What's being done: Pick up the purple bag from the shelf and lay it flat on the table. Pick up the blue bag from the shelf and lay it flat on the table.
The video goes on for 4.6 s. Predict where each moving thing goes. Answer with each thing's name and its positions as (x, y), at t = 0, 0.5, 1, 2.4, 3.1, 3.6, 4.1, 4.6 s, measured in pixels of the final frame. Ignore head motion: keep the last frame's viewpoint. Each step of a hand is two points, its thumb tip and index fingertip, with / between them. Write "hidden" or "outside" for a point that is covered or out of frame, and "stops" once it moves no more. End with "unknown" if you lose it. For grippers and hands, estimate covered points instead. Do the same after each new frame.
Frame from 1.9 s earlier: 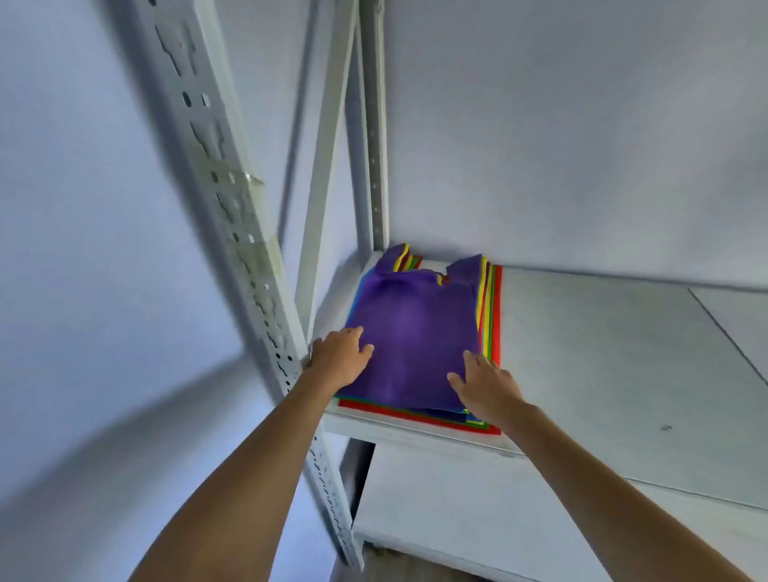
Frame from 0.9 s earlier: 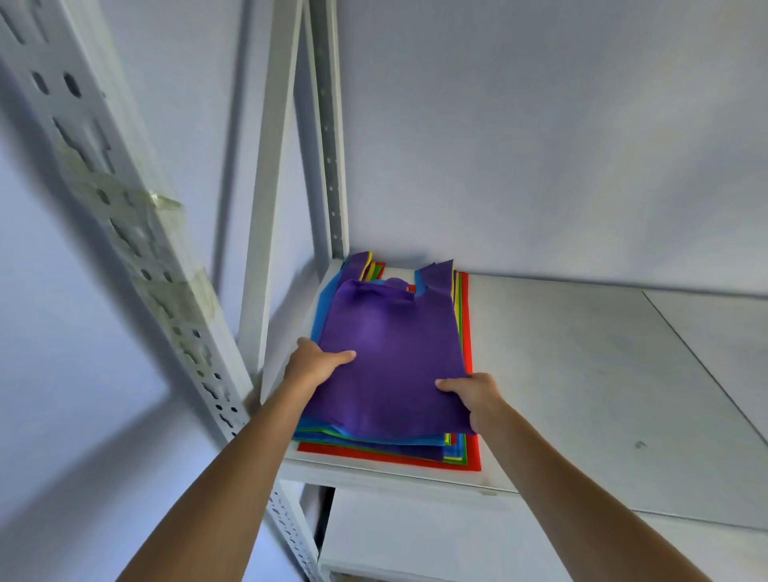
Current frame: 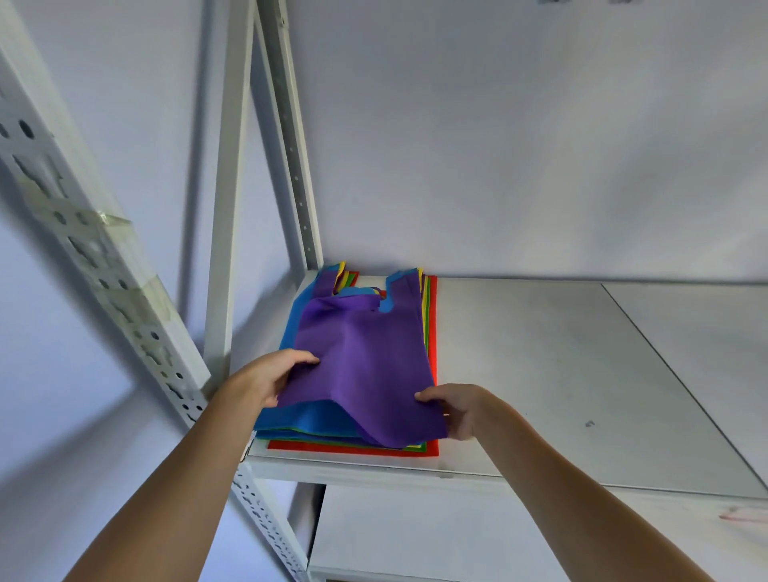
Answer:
purple fabric bag: (366, 360) (421, 332) (536, 166) (528, 379) stops
blue fabric bag: (306, 418) (306, 418) (306, 418) (306, 418) (306, 418) (345, 358) (337, 357) (338, 359)
left hand: (323, 362)/(324, 367) (378, 331)/(379, 336) (481, 132)/(487, 132) (466, 372)/(447, 386) (353, 318)/(347, 334) (301, 361)/(281, 362) (286, 352)/(273, 360) (295, 356)/(280, 361)
right hand: (407, 401)/(415, 400) (485, 344)/(481, 342) (619, 160)/(619, 149) (608, 428)/(598, 415) (538, 379)/(544, 365) (397, 371)/(408, 376) (390, 365)/(393, 367) (387, 365)/(389, 351)

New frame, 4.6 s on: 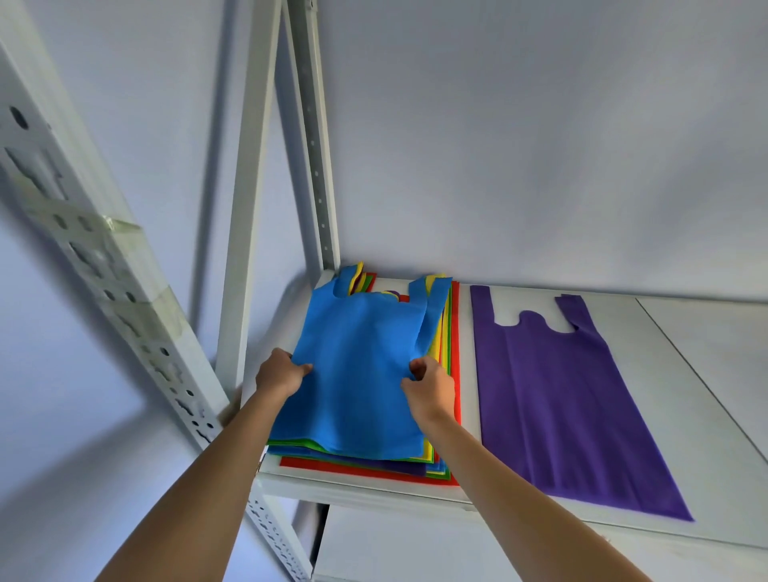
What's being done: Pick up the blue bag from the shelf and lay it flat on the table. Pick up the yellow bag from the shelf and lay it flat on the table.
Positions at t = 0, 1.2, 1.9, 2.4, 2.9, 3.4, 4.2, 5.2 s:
blue fabric bag: (358, 372) (403, 404) (428, 386) (666, 269) (750, 308) (699, 430) (709, 406) (709, 406)
yellow fabric bag: hidden (442, 371) (442, 371) (442, 371) (442, 371) (442, 371) (442, 371) (379, 374)
left hand: (310, 364)/(294, 368) (345, 385)/(345, 389) (383, 326)/(384, 338) (629, 192)/(627, 197) (714, 257)/(704, 252) (663, 388)/(657, 398) (438, 308)/(432, 323) (342, 366)/(332, 356)
right hand: (409, 381)/(411, 366) (480, 451)/(456, 425) (515, 405)/(502, 403) outside outside outside (609, 343)/(601, 348) (425, 370)/(429, 360)

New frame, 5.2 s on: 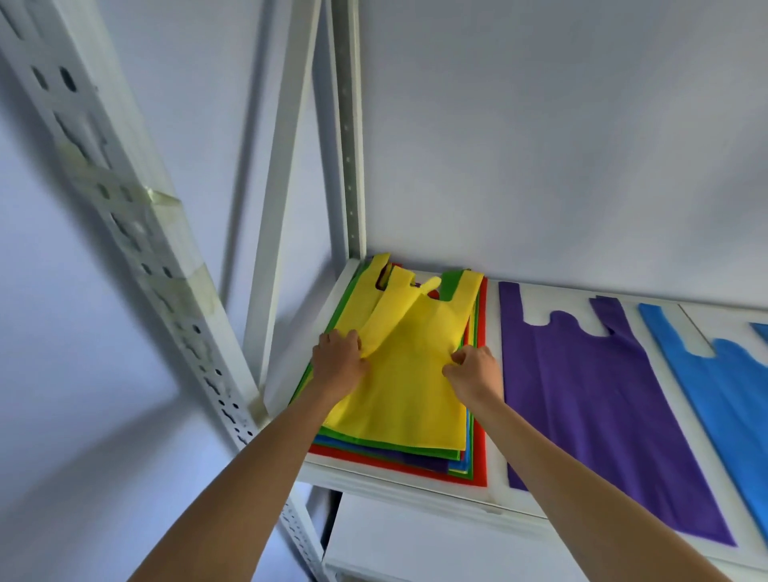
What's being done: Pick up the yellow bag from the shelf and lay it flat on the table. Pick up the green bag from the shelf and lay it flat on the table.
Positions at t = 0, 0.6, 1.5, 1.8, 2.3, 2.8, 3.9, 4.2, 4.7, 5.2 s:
yellow fabric bag: (402, 366) (400, 367) (618, 380) outside outside outside outside stops
green fabric bag: hidden hidden (321, 339) (321, 339) (321, 339) (321, 339) (321, 339) (321, 339) (383, 365) (404, 367)
left hand: (364, 356)/(355, 345) (378, 332)/(334, 326) (553, 313)/(518, 323) outside outside outside outside (589, 351)/(556, 354) (360, 356)/(337, 340) (373, 367)/(369, 346)
right hand: (449, 365)/(453, 355) (448, 366)/(462, 355) (714, 373)/(692, 361) outside outside outside outside (708, 393)/(686, 364) (438, 381)/(458, 387) (446, 372)/(461, 357)

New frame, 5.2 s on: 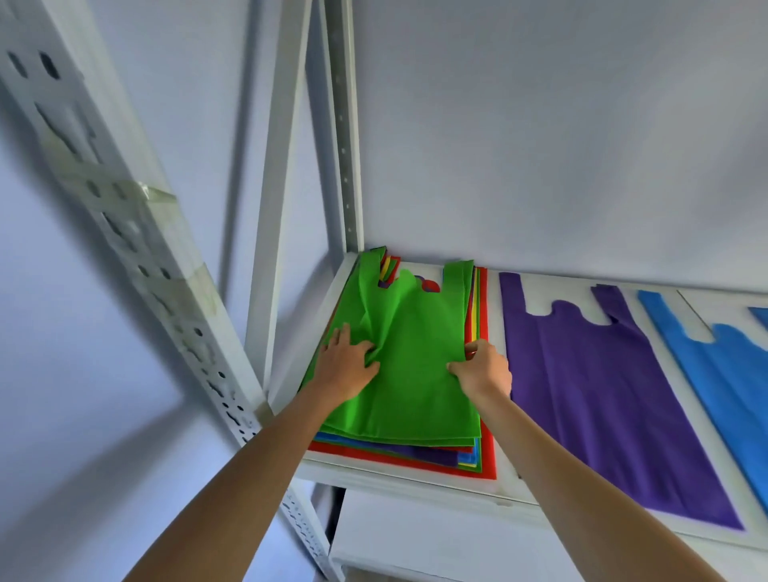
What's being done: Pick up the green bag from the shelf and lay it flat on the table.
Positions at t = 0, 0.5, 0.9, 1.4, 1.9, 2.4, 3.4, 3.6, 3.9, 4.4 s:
green fabric bag: (406, 360) (410, 365) (414, 373) (430, 387) (426, 406) (625, 384) outside outside outside outside
left hand: (376, 362)/(371, 340) (386, 345)/(351, 318) (369, 364)/(358, 354) (410, 342)/(402, 384) (413, 364)/(388, 366) (607, 292)/(612, 302) outside outside outside outside
right hand: (451, 364)/(465, 349) (466, 367)/(470, 365) (467, 389)/(470, 389) (483, 408)/(481, 396) (509, 418)/(506, 415) outside/(760, 397) outside outside outside outside

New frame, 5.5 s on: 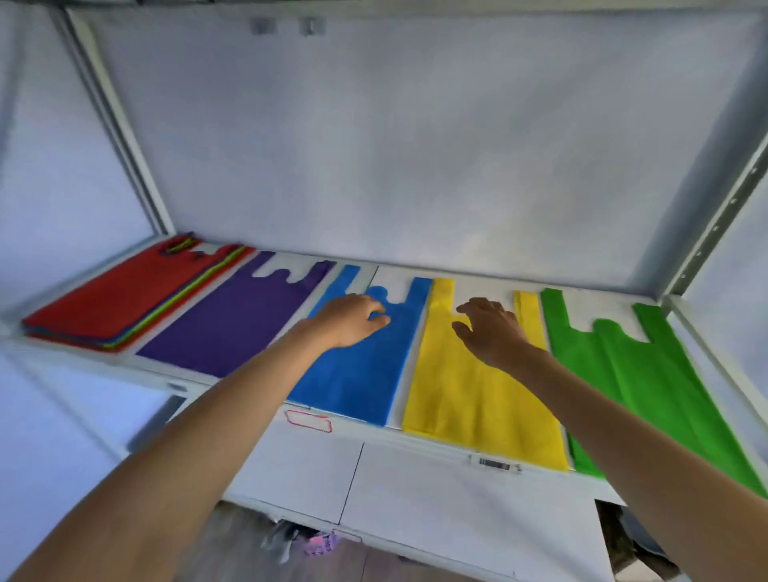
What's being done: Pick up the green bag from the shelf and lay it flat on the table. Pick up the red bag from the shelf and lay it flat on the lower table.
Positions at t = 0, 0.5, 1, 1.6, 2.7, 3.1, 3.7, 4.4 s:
red fabric bag: (120, 294) (120, 294) (120, 294) (115, 294) (52, 396) (48, 518) (188, 403) (221, 439)
left hand: (386, 316)/(381, 313) (102, 314)/(105, 322) (44, 291)/(51, 291) (75, 283)/(82, 281) (34, 354)/(49, 358) (35, 472)/(48, 472) (173, 368)/(179, 363) (200, 426)/(205, 417)
right hand: (455, 320)/(458, 305) (200, 298)/(223, 294) (133, 287)/(144, 301) (139, 300)/(149, 304) (75, 422)/(81, 410) (61, 559)/(75, 545) (211, 399)/(211, 388) (242, 461)/(253, 450)

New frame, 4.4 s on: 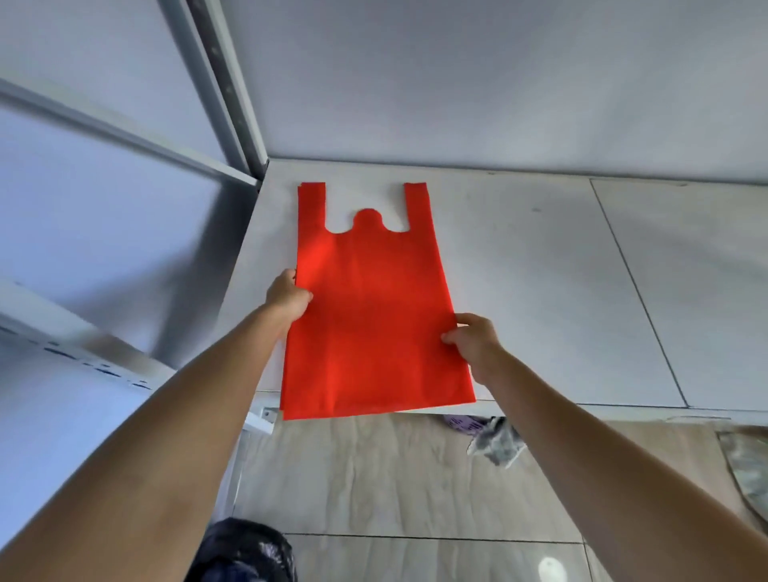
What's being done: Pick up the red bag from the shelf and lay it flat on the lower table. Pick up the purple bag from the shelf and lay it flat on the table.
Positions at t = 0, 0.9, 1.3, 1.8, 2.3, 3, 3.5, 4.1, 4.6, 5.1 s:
left hand: (308, 295)/(305, 279) (297, 251)/(281, 232) unknown
right hand: (443, 342)/(442, 320) (572, 317)/(537, 272) unknown

